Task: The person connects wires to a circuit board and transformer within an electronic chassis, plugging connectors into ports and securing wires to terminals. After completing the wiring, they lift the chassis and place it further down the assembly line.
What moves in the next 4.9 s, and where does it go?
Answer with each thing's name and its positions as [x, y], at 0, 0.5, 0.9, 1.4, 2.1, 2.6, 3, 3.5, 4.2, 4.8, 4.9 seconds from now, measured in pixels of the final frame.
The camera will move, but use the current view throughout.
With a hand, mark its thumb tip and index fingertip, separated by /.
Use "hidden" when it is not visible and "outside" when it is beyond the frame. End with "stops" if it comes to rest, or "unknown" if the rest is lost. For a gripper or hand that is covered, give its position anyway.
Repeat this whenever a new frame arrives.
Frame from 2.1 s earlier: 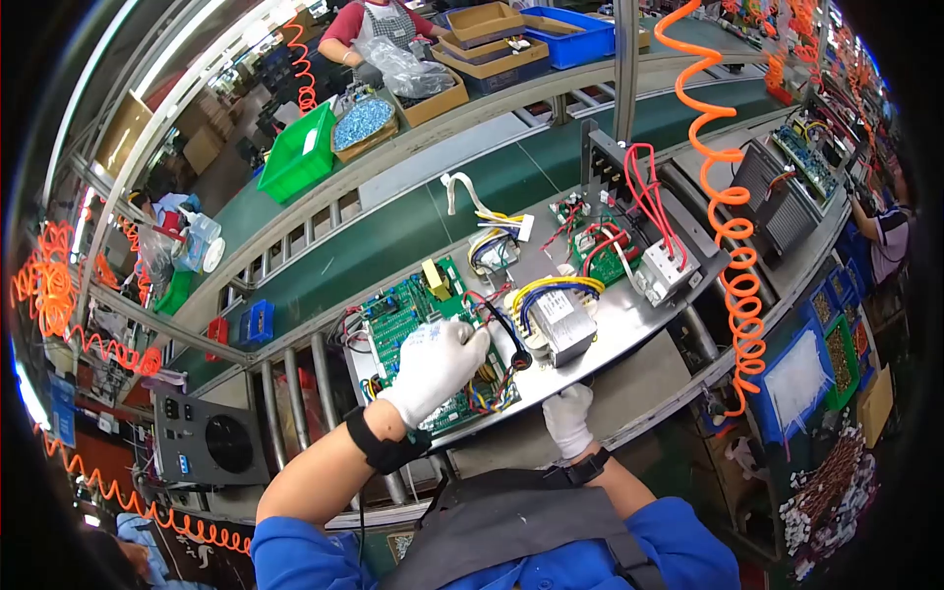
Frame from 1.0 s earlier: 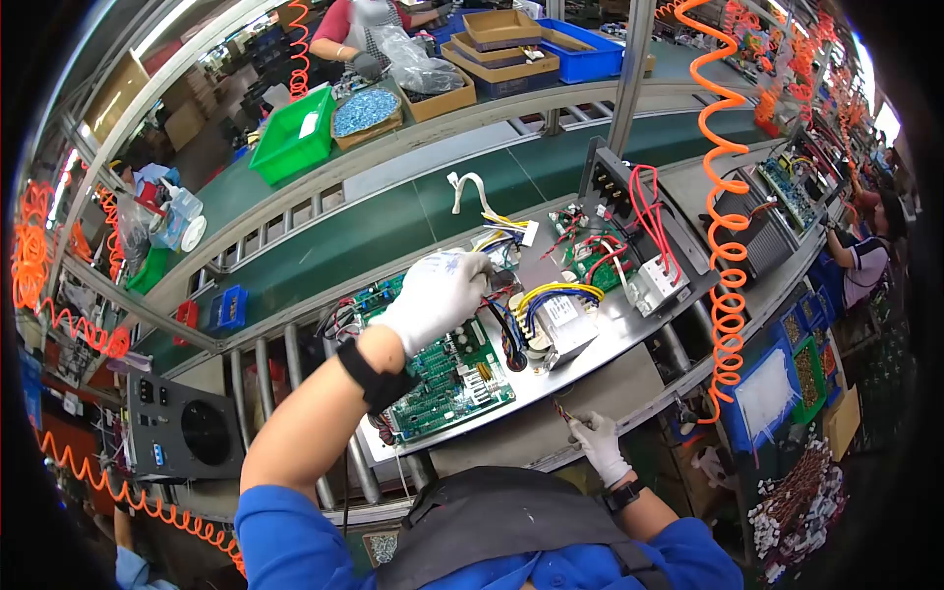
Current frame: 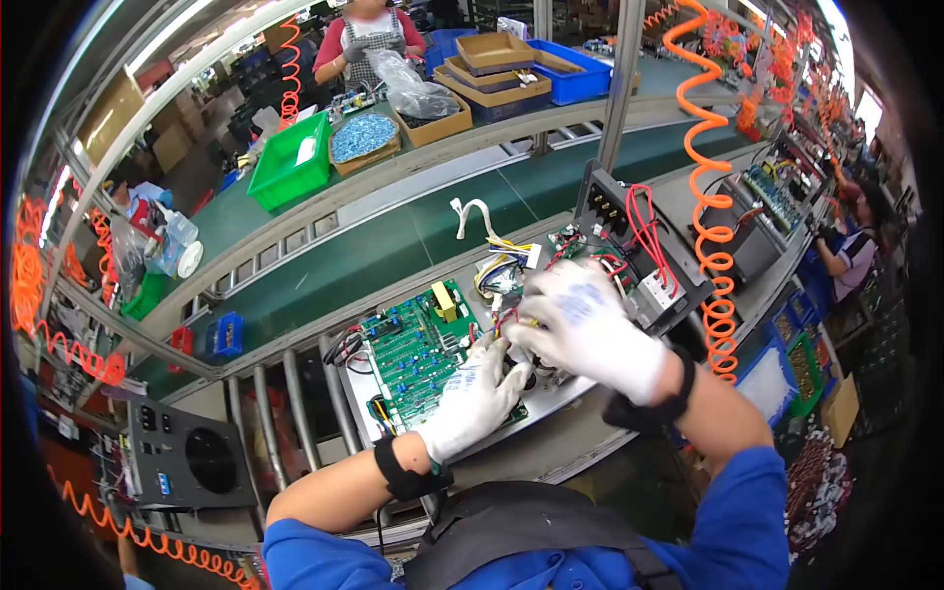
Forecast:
red and black wire bundle with white connector: [501, 322] [491, 336] [500, 331] [500, 330] [503, 330] [505, 345] stops
red, yellow and blue wire bundle: hidden hidden hidden hidden hidden hidden [574, 403] [537, 408] [532, 395] [520, 395] [519, 398]
left hand: [525, 370]/[503, 338] [453, 447]/[451, 401] [376, 454]/[362, 416] [397, 454]/[375, 415] [402, 453]/[372, 414] [493, 504]/[496, 492] [576, 403]/[574, 420] [547, 422]/[542, 409] [529, 425]/[526, 415] [529, 418]/[524, 433] [530, 423]/[521, 435]
right hand: [519, 337]/[530, 319] [467, 312]/[476, 309] [464, 311]/[486, 306] [462, 305]/[480, 304] [463, 303]/[480, 291] [586, 421]/[594, 408] [587, 415]/[591, 411] [555, 404]/[558, 404] [558, 375]/[536, 372] [558, 381]/[543, 374] [555, 383]/[540, 377]

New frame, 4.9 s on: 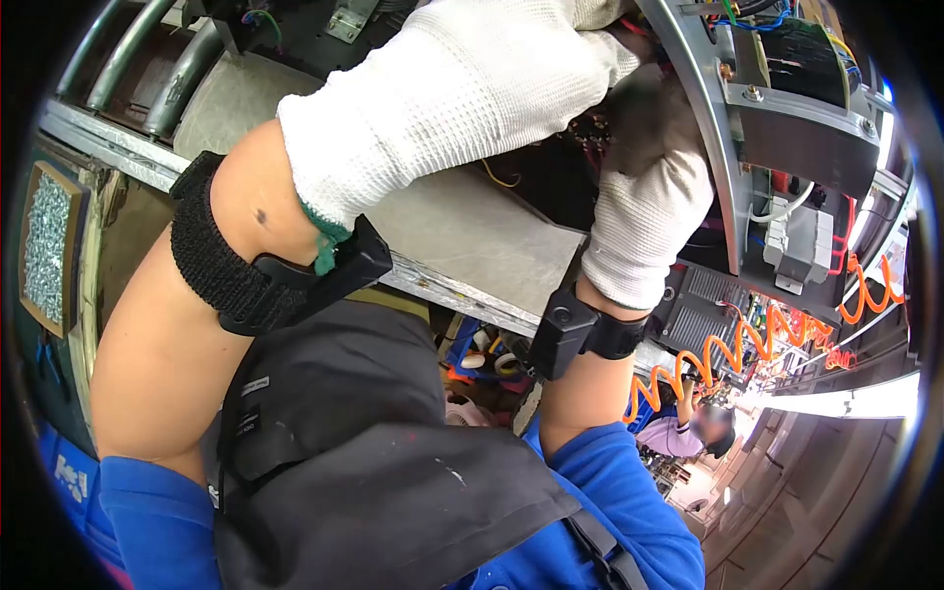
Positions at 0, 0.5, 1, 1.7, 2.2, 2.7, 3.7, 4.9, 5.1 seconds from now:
red, yellow and blue wire bundle: [633, 27] [634, 29] [635, 38] [631, 64] hidden hidden hidden hidden hidden
black cable: hidden hidden hidden hidden hidden hidden [828, 236] [794, 99] [768, 132]
left hand: [619, 70]/[542, 62] [620, 67]/[563, 66] [605, 94]/[580, 64] [621, 77]/[590, 57] [589, 112]/[562, 116] unknown
right hand: [642, 116]/[654, 77] [645, 129]/[661, 73] [638, 110]/[653, 78] [650, 111]/[651, 82] [545, 161]/[549, 174] [878, 338]/[853, 297] [824, 193]/[804, 172] [792, 254]/[779, 223] [790, 245]/[771, 212]

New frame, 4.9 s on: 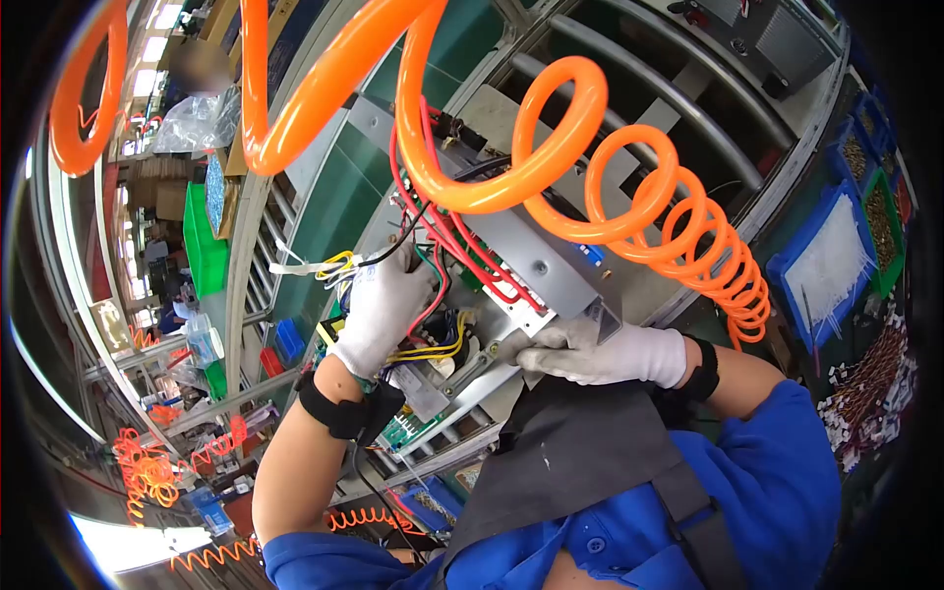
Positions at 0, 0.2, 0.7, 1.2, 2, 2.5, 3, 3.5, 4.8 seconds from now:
small transformer's yellow and blue wires with white connector: [339, 267] [339, 267] [350, 278] [333, 312] [288, 306] [294, 359] [301, 354] [285, 391] [319, 398]
white cable with connector: [297, 268] [297, 268] [289, 286] [276, 296] [248, 319] [405, 214] [405, 219] hidden [375, 232]
black cable: [401, 236] [452, 193] hidden hidden hidden hidden hidden hidden hidden
left hand: [433, 267]/[415, 271] [435, 256]/[421, 264] [342, 312]/[334, 279] [350, 379]/[345, 368] [271, 330]/[275, 306] [273, 392]/[270, 386] [290, 400]/[279, 389] [294, 422]/[250, 410] [292, 425]/[340, 412]
right hand: [524, 358]/[508, 362] [517, 363]/[505, 358] [419, 498]/[392, 463] [306, 353]/[318, 328] [250, 317]/[260, 307] [396, 177]/[407, 153] [394, 174]/[405, 156] [254, 410]/[277, 387] [317, 430]/[305, 422]

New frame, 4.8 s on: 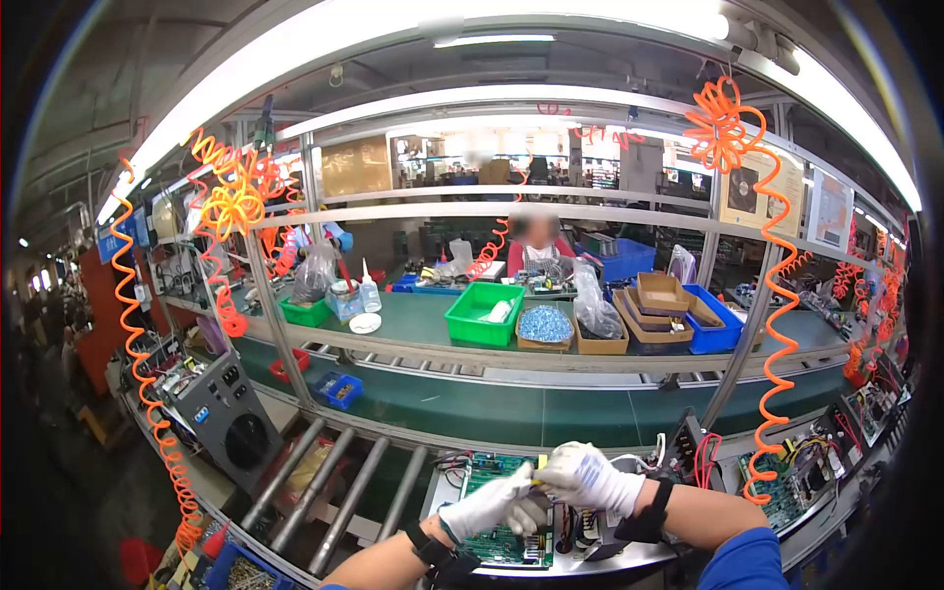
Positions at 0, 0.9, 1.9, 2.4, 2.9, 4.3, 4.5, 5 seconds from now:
small transformer's yellow and blue wires with white connector: [537, 479] [545, 503] [567, 477] [571, 476] stops
large transformer's yellow and blue wires with white connector: hidden hidden hidden hidden hidden [626, 514] [619, 510] [561, 565]
left hand: [526, 467]/[543, 499] [539, 504]/[535, 513] [465, 537]/[469, 498] [461, 537]/[472, 501] [460, 537]/[474, 504] [605, 537]/[616, 499] [569, 549]/[585, 523] [551, 583]/[554, 582]
right hand: [542, 488]/[539, 477] [553, 511]/[542, 496] [550, 504]/[566, 504] [548, 510]/[561, 509] [547, 512]/[559, 510] [642, 530]/[648, 492] [638, 528]/[636, 490] [576, 545]/[572, 533]

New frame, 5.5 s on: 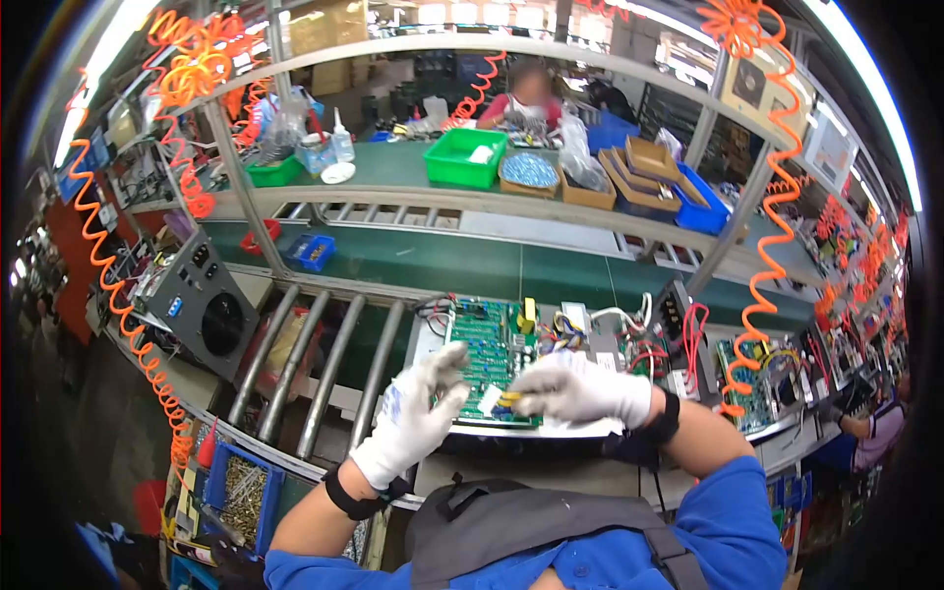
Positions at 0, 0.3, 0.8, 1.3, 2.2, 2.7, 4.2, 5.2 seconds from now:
large transformer's yellow and blue wires with white connector: [509, 400] [503, 417] [516, 436] [506, 434] [559, 404] [543, 380] [591, 366] [598, 383]
left hand: [467, 383]/[466, 361] [488, 432]/[484, 414] [501, 436]/[514, 452] [477, 417]/[478, 393] [491, 440]/[500, 463] [493, 433]/[510, 453] [483, 430]/[486, 417] [477, 436]/[483, 426]
right hand: [518, 409]/[524, 405] [519, 433]/[513, 413] [533, 447]/[528, 435] [513, 442]/[504, 427] [522, 459]/[522, 451] [483, 419]/[478, 402] [547, 386]/[555, 395] [547, 397]/[547, 392]

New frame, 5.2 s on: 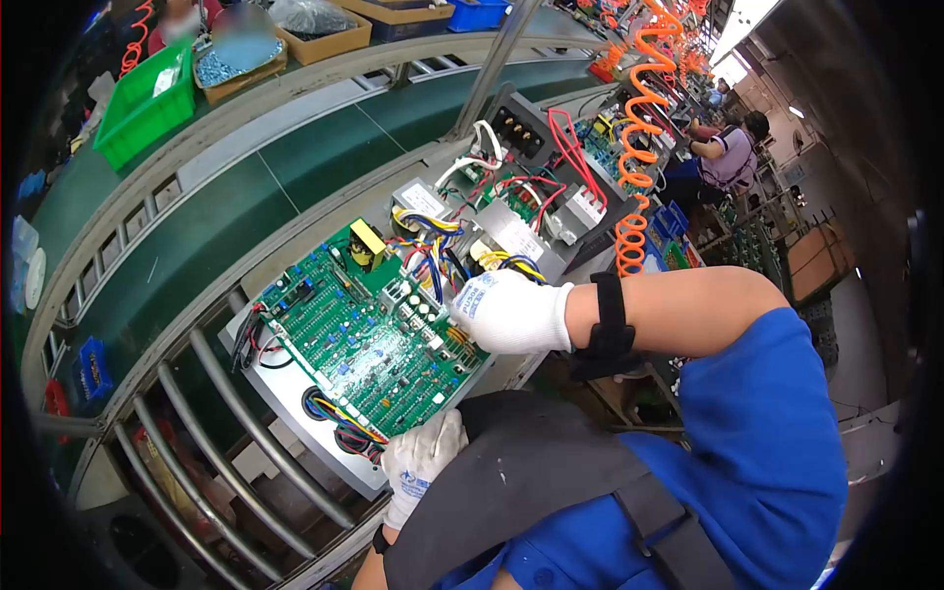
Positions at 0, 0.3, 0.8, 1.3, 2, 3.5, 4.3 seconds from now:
large transformer's yellow and blue wires with white connector: [513, 264] [505, 264] [488, 306] stops
black cable: hidden hidden hidden [581, 148] [569, 49] [473, 321] [527, 205]
left hand: [453, 428]/[451, 417] [449, 424]/[449, 416] [455, 423]/[455, 408] [633, 242]/[620, 218] [637, 299]/[633, 277] [486, 342]/[487, 308] [328, 476]/[303, 459]
right hand: [478, 325]/[468, 318] [476, 329]/[467, 318] [570, 113]/[571, 98] [579, 126]/[575, 155] [567, 68]/[552, 49] [479, 327]/[444, 324] [466, 300]/[455, 303]

